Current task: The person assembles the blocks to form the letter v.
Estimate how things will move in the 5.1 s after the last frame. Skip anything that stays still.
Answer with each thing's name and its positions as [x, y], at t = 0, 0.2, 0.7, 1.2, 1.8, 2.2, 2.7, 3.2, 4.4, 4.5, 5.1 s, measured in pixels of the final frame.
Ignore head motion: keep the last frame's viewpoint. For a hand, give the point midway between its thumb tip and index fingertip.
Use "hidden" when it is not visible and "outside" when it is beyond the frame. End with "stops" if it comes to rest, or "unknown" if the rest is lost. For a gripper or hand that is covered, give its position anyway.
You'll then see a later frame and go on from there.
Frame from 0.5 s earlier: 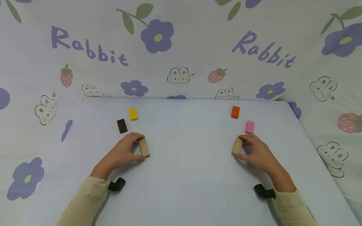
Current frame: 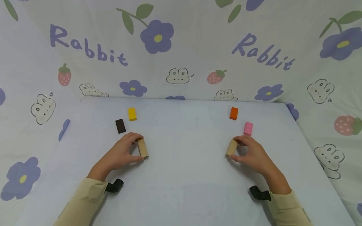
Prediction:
plain wooden block: [143, 148] [144, 148] [144, 149] [147, 149] [150, 150] [151, 150] [153, 150] [155, 151] [164, 152] [164, 151] [167, 153]
plain wooden block: [231, 148] [230, 149] [227, 149] [225, 149] [223, 149] [222, 149] [219, 150] [212, 152] [195, 153] [195, 153] [189, 153]
left hand: [150, 145] [151, 145] [151, 145] [154, 146] [156, 147] [158, 147] [160, 147] [162, 147] [170, 149] stops
right hand: [230, 145] [229, 146] [226, 146] [224, 146] [222, 146] [221, 146] [218, 147] [213, 149] [198, 151] [198, 151] [192, 151]

